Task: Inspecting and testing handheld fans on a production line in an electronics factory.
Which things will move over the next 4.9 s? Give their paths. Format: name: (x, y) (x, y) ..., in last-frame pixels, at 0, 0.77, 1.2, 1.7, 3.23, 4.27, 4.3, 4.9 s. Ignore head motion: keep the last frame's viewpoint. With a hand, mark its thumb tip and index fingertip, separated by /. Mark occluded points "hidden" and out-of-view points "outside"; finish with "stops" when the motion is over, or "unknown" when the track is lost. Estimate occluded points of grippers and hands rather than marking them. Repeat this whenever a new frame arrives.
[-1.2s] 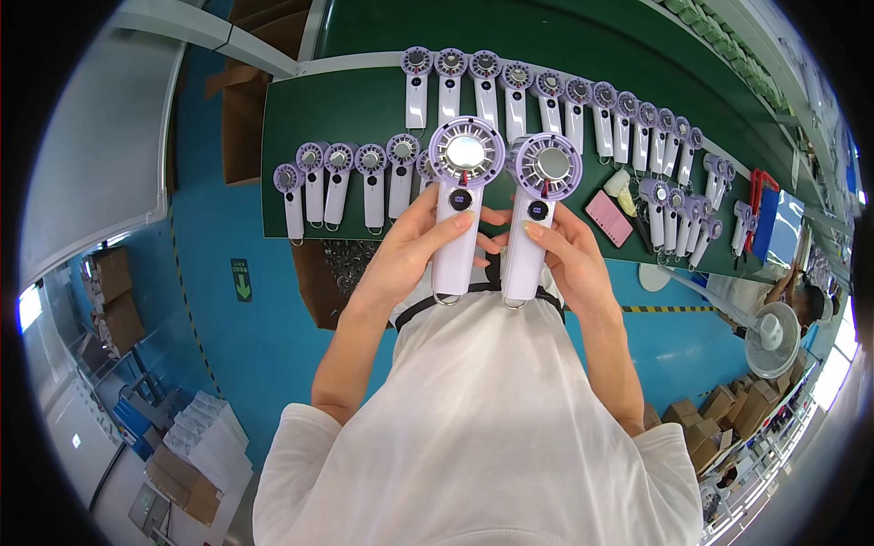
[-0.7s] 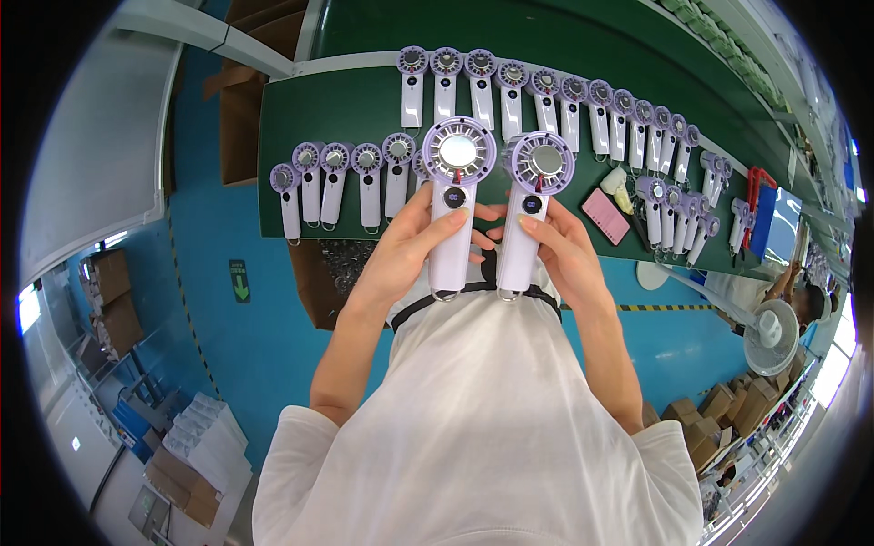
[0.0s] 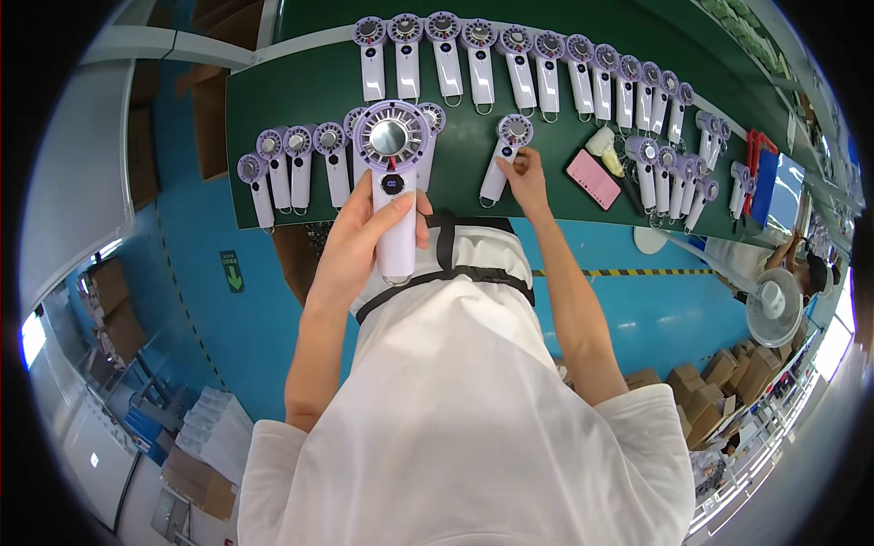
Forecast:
lavender handheld fan: (393, 187) (401, 178) (404, 176) (415, 176) (437, 188) (291, 69) (291, 72) (324, 76)
lavender handheld fan: (505, 156) (507, 159) (507, 159) (507, 159) (507, 159) (428, 65) (401, 60) (356, 67)
left hand: (408, 196)/(413, 177) (418, 184)/(422, 170) (420, 183)/(424, 170) (433, 182)/(434, 171) (453, 198)/(452, 179) (311, 57)/(305, 64) (308, 62)/(297, 69) (339, 77)/(319, 76)
right hand: (498, 159)/(511, 152) (519, 140)/(525, 125) (518, 143)/(523, 129) (516, 130)/(527, 109) (451, 163)/(458, 123) (424, 98)/(457, 99) (393, 89)/(427, 87) (340, 85)/(367, 81)

